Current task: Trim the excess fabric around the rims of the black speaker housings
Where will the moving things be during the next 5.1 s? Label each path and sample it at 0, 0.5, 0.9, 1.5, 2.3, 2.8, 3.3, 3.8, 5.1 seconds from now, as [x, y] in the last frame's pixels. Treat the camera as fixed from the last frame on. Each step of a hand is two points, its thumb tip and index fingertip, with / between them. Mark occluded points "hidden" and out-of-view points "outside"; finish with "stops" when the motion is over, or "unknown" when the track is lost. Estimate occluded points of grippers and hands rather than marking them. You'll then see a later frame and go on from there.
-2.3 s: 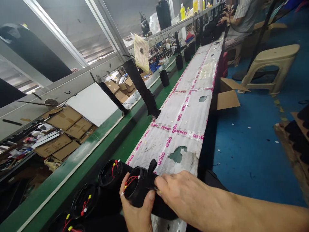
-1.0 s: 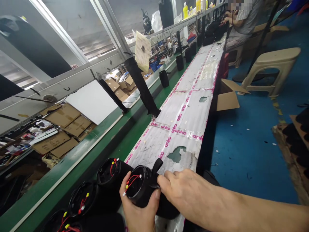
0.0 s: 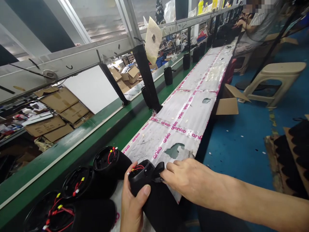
black fabric-covered speaker housing: [156, 200] [156, 201] [157, 200] [157, 200] [156, 199] [157, 200] [158, 202] [157, 202] [146, 190]
yellow-handled trimming knife: [160, 180] [160, 180] [160, 181] [160, 180] [161, 181] [163, 181] [165, 183] [174, 181] [158, 186]
left hand: [149, 181]/[137, 163] [150, 183]/[137, 163] [149, 183]/[137, 163] [156, 185]/[138, 163] [153, 185]/[140, 162] [154, 184]/[144, 163] [156, 186]/[145, 164] [151, 186]/[144, 163] [150, 182]/[123, 166]
right hand: [172, 179]/[170, 182] [178, 177]/[171, 182] [179, 175]/[171, 181] [177, 177]/[170, 179] [171, 175]/[168, 179] [175, 175]/[168, 178] [178, 176]/[174, 182] [168, 183]/[170, 182] [163, 188]/[162, 193]

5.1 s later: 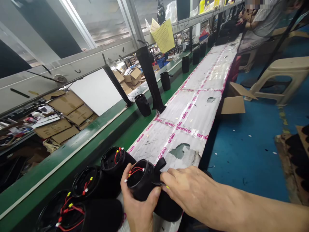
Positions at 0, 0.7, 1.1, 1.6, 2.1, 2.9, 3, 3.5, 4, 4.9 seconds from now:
yellow-handled trimming knife: [165, 186] [163, 185] [163, 183] [166, 184] [162, 182] [160, 183] [160, 184] [159, 181] [158, 182] [156, 183]
left hand: [157, 181]/[129, 166] [159, 180]/[132, 166] [161, 181]/[134, 167] [154, 178]/[130, 166] [146, 179]/[127, 168] [152, 179]/[132, 169] [153, 179]/[132, 169] [153, 178]/[131, 169] [140, 182]/[129, 173] [138, 181]/[130, 177]
right hand: [170, 188]/[170, 193] [171, 186]/[171, 192] [186, 188]/[176, 194] [165, 185]/[168, 189] [161, 186]/[165, 188] [176, 187]/[171, 192] [178, 188]/[172, 195] [175, 187]/[172, 193] [165, 185]/[168, 188] [160, 187]/[164, 184]

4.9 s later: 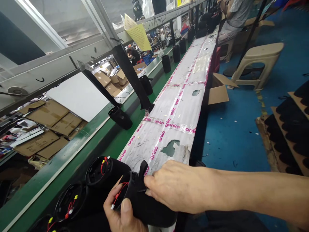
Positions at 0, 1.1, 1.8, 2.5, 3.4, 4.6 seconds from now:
black fabric-covered speaker housing: [146, 201] [146, 200] [148, 199] [147, 203] [146, 202] [158, 189]
yellow-handled trimming knife: [146, 191] [144, 190] [157, 187] [146, 190] [151, 188] [174, 175]
left hand: [127, 193]/[119, 189] [127, 190]/[118, 188] [126, 189]/[117, 183] [120, 190]/[119, 176] [129, 190]/[119, 177] [161, 182]/[143, 167]
right hand: [149, 194]/[154, 189] [153, 190]/[154, 191] [151, 189]/[154, 184] [149, 193]/[156, 192] [153, 191]/[156, 192] [176, 181]/[176, 180]

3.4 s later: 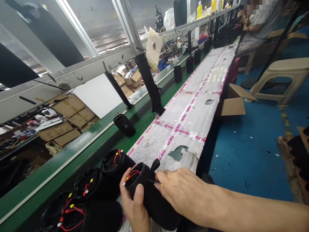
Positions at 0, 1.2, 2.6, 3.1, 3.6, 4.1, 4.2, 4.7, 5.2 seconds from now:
black fabric-covered speaker housing: [153, 196] [163, 187] [159, 186] [161, 190] [160, 193] [160, 191] [161, 191] [162, 190] [165, 189]
yellow-handled trimming knife: [159, 184] [181, 177] [170, 174] [172, 172] [174, 170] [172, 174] [172, 174] [172, 173] [179, 177]
left hand: [139, 181]/[129, 169] [166, 182]/[150, 165] [165, 181]/[152, 162] [166, 181]/[152, 161] [165, 183]/[152, 162] [166, 182]/[151, 162] [166, 182]/[151, 163] [167, 182]/[152, 163] [168, 184]/[155, 164]
right hand: [160, 187]/[163, 188] [182, 183]/[182, 182] [179, 178]/[176, 177] [174, 177]/[176, 175] [172, 173]/[176, 173] [172, 178]/[176, 178] [173, 178]/[177, 179] [172, 177]/[176, 176] [176, 180]/[180, 180]

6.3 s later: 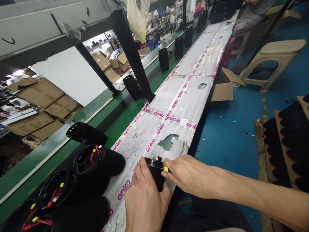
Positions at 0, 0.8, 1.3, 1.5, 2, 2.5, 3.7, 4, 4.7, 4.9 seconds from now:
yellow-handled trimming knife: [166, 169] [164, 168] [174, 172] [175, 162] [171, 170] [171, 170] [171, 172] [169, 172] stops
left hand: [158, 178]/[141, 158] [160, 176]/[141, 156] [160, 181]/[143, 161] [160, 182]/[143, 161] [162, 181]/[144, 161] [164, 180]/[144, 161] [157, 182]/[142, 159] stops
right hand: [165, 173]/[171, 174] [166, 172]/[170, 171] [172, 174]/[175, 175] [171, 169]/[171, 169] [171, 175]/[175, 173] [171, 174]/[175, 173] [170, 177]/[173, 177] [168, 176]/[171, 175] [167, 179]/[168, 172] [169, 180]/[167, 168]

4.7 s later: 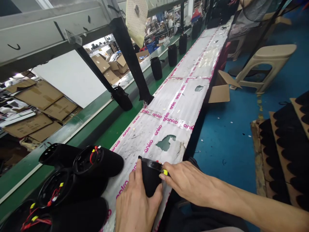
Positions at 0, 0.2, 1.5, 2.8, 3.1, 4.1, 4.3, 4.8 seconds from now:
black fabric-covered speaker housing: [150, 184] [150, 184] [150, 185] [154, 183] [154, 183] [148, 192] [147, 192] [133, 201]
yellow-handled trimming knife: [165, 172] [165, 171] [166, 169] [166, 171] [165, 170] [165, 169] [168, 175] [148, 186]
left hand: [153, 182]/[139, 160] [153, 181]/[139, 160] [153, 178]/[140, 161] [157, 177]/[142, 158] [158, 175]/[143, 157] [155, 175]/[139, 154] [155, 181]/[134, 156] [139, 186]/[110, 170]
right hand: [164, 179]/[166, 172] [166, 180]/[164, 168] [168, 176]/[167, 172] [171, 175]/[169, 173] [170, 174]/[169, 168] [163, 175]/[166, 172] [166, 178]/[164, 174] [146, 192]/[149, 192]

